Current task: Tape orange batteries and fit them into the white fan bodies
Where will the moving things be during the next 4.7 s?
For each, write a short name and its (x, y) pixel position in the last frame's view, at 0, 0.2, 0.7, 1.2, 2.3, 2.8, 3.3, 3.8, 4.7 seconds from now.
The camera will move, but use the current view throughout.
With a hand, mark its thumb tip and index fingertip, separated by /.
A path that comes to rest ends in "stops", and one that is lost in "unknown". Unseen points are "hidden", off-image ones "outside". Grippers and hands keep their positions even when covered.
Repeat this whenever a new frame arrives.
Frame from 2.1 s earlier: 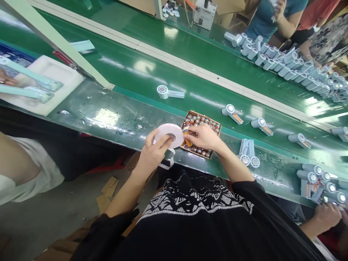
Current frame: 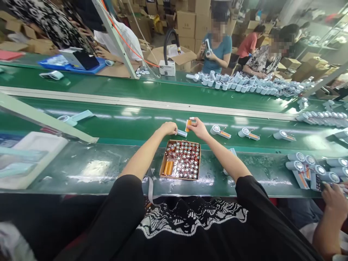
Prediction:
white tape roll: (129, 171) (129, 171) (129, 171) (129, 171) (94, 182) (141, 180) (145, 170) (146, 164) (130, 174)
orange battery: (189, 125) (185, 125) hidden hidden (214, 135) stops
white fan body: (181, 133) (179, 132) (177, 131) (178, 131) (205, 133) stops
orange battery: hidden hidden hidden hidden hidden hidden (157, 161) (161, 150) (245, 144)
left hand: (178, 134)/(175, 132) (179, 130)/(176, 129) (181, 126)/(178, 127) (181, 127)/(180, 125) (119, 188)/(107, 179) (150, 186)/(146, 173) (140, 182)/(148, 172) (149, 174)/(153, 164) (150, 173)/(143, 163)
right hand: (186, 126)/(188, 120) (183, 129)/(182, 123) (181, 135)/(180, 132) (184, 136)/(184, 133) (156, 214)/(158, 210) (167, 168)/(170, 169) (158, 160)/(157, 161) (155, 153)/(159, 145) (239, 146)/(252, 138)

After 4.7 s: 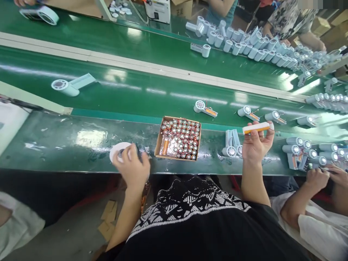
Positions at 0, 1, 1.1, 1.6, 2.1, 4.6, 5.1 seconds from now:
orange battery: (257, 128) (262, 139) (255, 140) hidden (202, 108) hidden (181, 119)
white fan body: (229, 144) (231, 163) (227, 163) (230, 153) (181, 109) (208, 109) (174, 114)
left hand: (145, 153)/(135, 141) (220, 177)/(229, 160) (219, 180)/(229, 165) (220, 158)/(218, 154) (186, 98)/(184, 100) (197, 104)/(192, 108) (127, 151)/(129, 148)
right hand: (252, 131)/(266, 122) (256, 137)/(262, 128) (248, 136)/(254, 127) (237, 146)/(263, 145) (197, 103)/(201, 95) unknown

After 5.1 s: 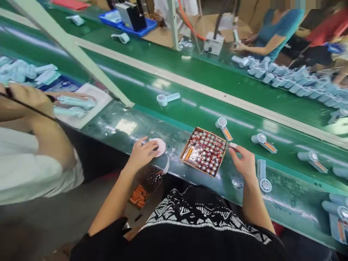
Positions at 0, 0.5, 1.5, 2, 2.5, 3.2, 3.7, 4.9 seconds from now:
white tape roll: (156, 147) (159, 157) (170, 155) (177, 152) (153, 147) stops
orange battery: hidden hidden (181, 151) (195, 144) (245, 130) (284, 173) (235, 123) hidden
white fan body: (167, 99) (167, 99) (167, 99) (167, 99) (167, 99) (202, 109) (222, 124) (223, 122)
left hand: (158, 148)/(159, 145) (156, 165)/(158, 158) (161, 164)/(172, 161) (183, 160)/(182, 152) (160, 158)/(159, 152) (192, 113)/(192, 111) (212, 122)/(211, 121) (224, 117)/(225, 114)
right hand: (228, 147)/(226, 144) (167, 178)/(170, 175) (188, 153)/(189, 154) (191, 145)/(195, 137) (239, 130)/(244, 121) (256, 166)/(262, 156) (223, 122)/(224, 119) (218, 127)/(220, 125)

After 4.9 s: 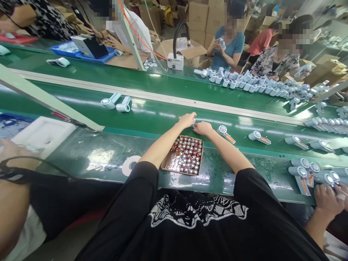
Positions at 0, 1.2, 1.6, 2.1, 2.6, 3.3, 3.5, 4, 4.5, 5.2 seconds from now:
white tape roll: (131, 166) (131, 166) (131, 164) (139, 157) (146, 154) (132, 148) (68, 156) (160, 157) (173, 149) (136, 154)
orange battery: hidden (177, 168) (178, 157) (162, 191) (167, 171) (166, 184) (178, 171) (179, 156) (191, 141) (246, 140)
left hand: (196, 120)/(196, 117) (168, 171)/(174, 166) (135, 173)/(136, 168) (138, 163)/(143, 154) (144, 162)/(151, 159) (145, 157)/(141, 148) (118, 159)/(102, 149) (151, 166)/(163, 160) (177, 169)/(186, 151) (143, 162)/(142, 158)
right hand: (193, 130)/(195, 128) (176, 174)/(171, 164) (176, 165)/(177, 155) (166, 202)/(159, 192) (168, 183)/(165, 173) (167, 193)/(164, 185) (176, 181)/(174, 173) (176, 165)/(179, 158) (187, 145)/(189, 139) (241, 138)/(252, 133)

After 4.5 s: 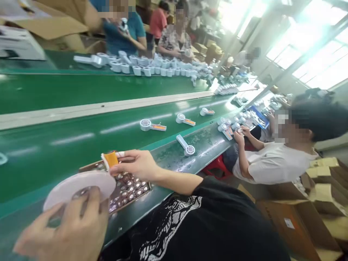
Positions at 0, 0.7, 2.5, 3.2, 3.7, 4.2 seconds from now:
white tape roll: (80, 191) outside outside stops
orange battery: (111, 161) (165, 128) hidden hidden (123, 125) (122, 136)
white fan body: (186, 145) hidden hidden hidden (126, 140) (128, 136)
left hand: (109, 207)/(108, 179) (34, 246)/(29, 241) unknown
right hand: (103, 171)/(109, 159) (171, 126)/(180, 116) unknown

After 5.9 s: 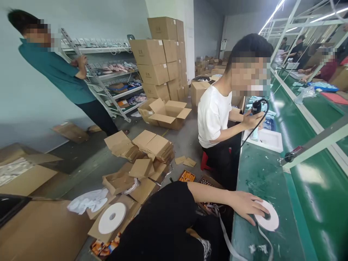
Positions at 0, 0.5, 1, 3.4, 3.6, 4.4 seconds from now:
white tape roll: (266, 215) (284, 225) (276, 209) outside (293, 247) outside
left hand: (258, 222)/(258, 222) (273, 227)/(286, 234) (272, 232)/(279, 220) outside (271, 256)/(268, 249) unknown

